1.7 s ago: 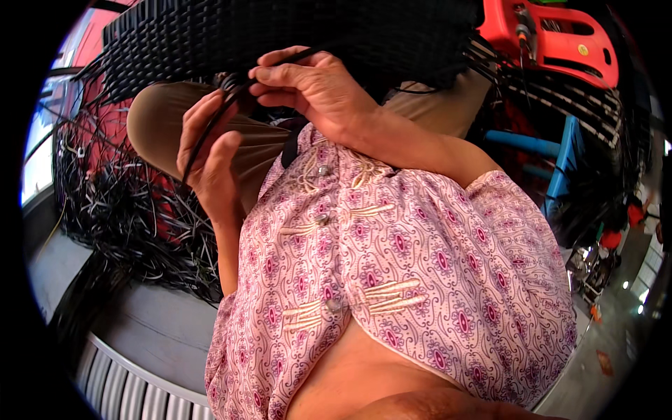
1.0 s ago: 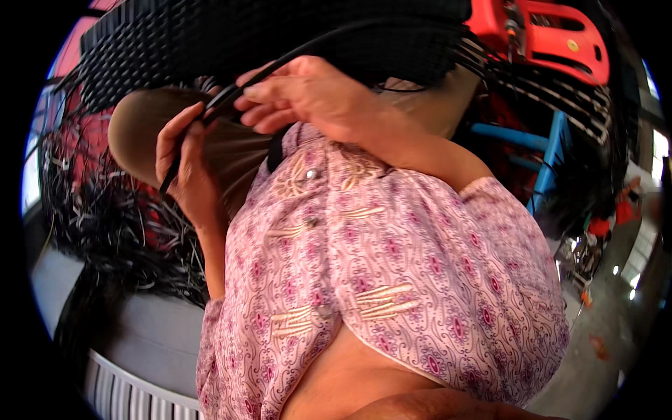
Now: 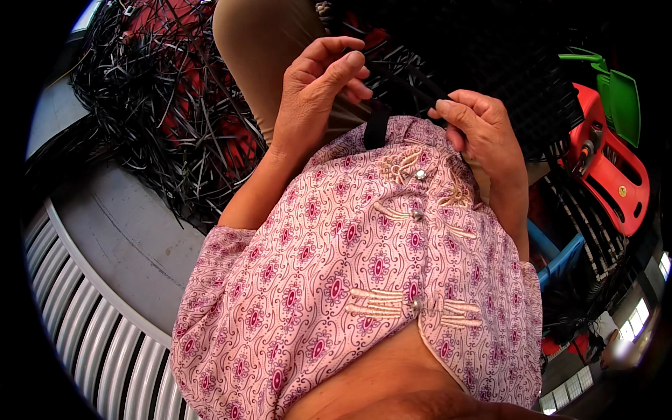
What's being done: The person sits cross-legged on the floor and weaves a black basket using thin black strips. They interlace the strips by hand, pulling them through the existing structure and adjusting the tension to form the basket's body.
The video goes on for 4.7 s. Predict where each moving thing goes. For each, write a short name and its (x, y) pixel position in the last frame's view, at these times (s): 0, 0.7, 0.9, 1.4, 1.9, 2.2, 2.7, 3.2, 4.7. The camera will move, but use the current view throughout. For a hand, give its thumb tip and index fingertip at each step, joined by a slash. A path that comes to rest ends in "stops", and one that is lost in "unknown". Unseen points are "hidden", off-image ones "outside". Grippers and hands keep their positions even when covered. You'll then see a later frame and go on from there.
thin black weaving strip: (418, 88) (415, 93) (415, 101) (502, 135) (508, 165) (496, 146) (495, 148) (559, 120) (538, 145)
black woven basket: (472, 37) (472, 37) (472, 37) (472, 37) (472, 37) (472, 37) (472, 37) (484, 27) (479, 66)
left hand: (355, 59)/(361, 47) (396, 76)/(407, 69) (401, 83)/(407, 82) (432, 55)/(430, 57) (485, 123)/(488, 121) (486, 137)/(490, 136) (488, 142)/(493, 138) (525, 111)/(545, 97) (514, 130)/(541, 126)
right hand: (442, 101)/(432, 115) (430, 105)/(418, 116) (427, 112)/(424, 119) (545, 212)/(549, 215) (519, 207)/(546, 188) (492, 163)/(497, 138) (494, 156)/(489, 150) (572, 133)/(565, 127) (553, 152)/(544, 153)

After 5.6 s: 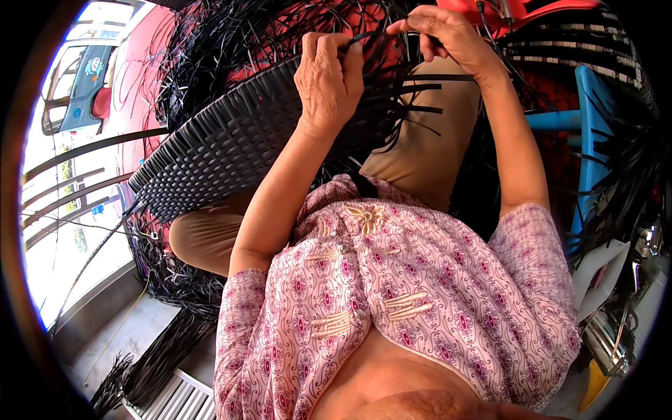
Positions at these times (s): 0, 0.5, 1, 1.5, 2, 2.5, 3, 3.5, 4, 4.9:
thin black weaving strip: (372, 34) (426, 34) (466, 81) (404, 46) (404, 61) (397, 75) (363, 104) (380, 59) (375, 61) (361, 89)
left hand: (355, 45)/(348, 42) (352, 45)/(349, 44) (393, 115)/(396, 80) (365, 140)/(363, 125) (326, 373)/(325, 382) (312, 185)/(311, 179) (342, 107)/(340, 104) (347, 95)/(342, 70) (354, 100)/(341, 70) (347, 110)/(350, 95)
right hand: (412, 16)/(403, 28) outside/(479, 7) (499, 66)/(503, 71) (405, 53)/(402, 49) (398, 72)/(399, 73) (399, 83)/(395, 79) (376, 108)/(382, 99) (386, 64)/(392, 62) (380, 62)/(383, 64) (398, 94)/(382, 87)

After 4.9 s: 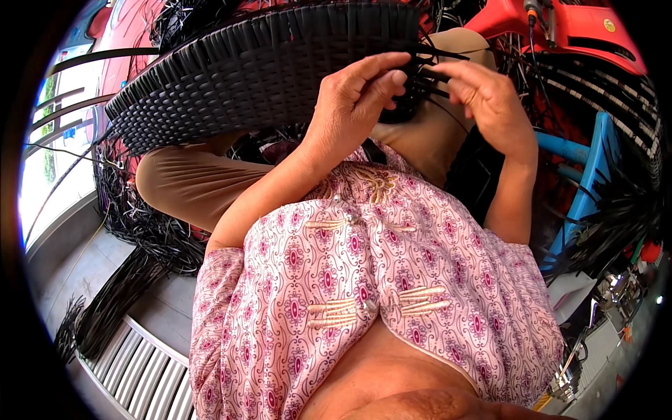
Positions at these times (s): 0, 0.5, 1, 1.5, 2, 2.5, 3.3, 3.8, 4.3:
thin black weaving strip: (420, 63) (418, 86) (419, 42) (419, 40) (417, 42) (418, 40) (415, 41) (408, 38) (387, 6)
left hand: (401, 78)/(406, 64) (404, 82)/(407, 79) (400, 59)/(406, 41) (415, 58)/(400, 36) (415, 54)/(402, 34) (408, 55)/(405, 37) (417, 71)/(402, 37) (401, 42)/(393, 27) outside/(361, 2)
right hand: (454, 83)/(439, 68) (432, 87)/(431, 78) (434, 39)/(431, 40) (430, 39)/(429, 40) (425, 40)/(430, 44) (429, 39)/(429, 42) (424, 41)/(424, 46) (419, 33)/(426, 20) (403, 4)/outside

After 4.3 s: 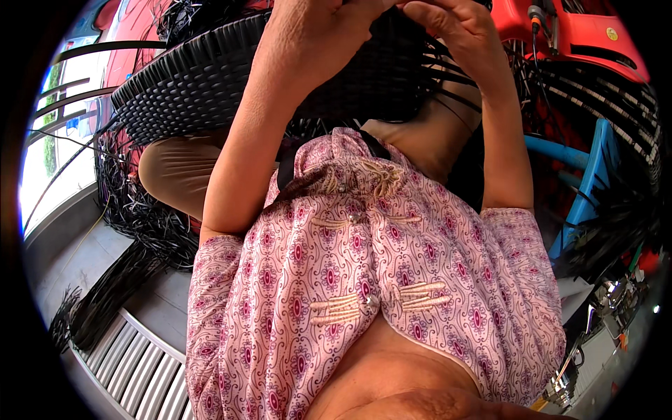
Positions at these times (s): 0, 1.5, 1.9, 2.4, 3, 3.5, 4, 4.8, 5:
thin black weaving strip: (397, 6) (394, 27) (390, 27) (387, 29) (373, 31) (345, 13) (335, 10) (350, 26) (349, 27)
left hand: outside/(372, 1) (382, 27)/(365, 8) (374, 24)/(360, 9) (379, 40)/(359, 11) (371, 35)/(349, 13) (316, 19)/(304, 3) (311, 13)/outside (338, 24)/(319, 2) (337, 27)/(321, 2)
right hand: (412, 5)/outside (413, 33)/(422, 36) (402, 29)/(409, 30) (396, 23)/(403, 22) (384, 26)/(400, 28) (378, 6)/outside (360, 12)/(357, 9) (357, 24)/(362, 18) (358, 24)/(364, 18)

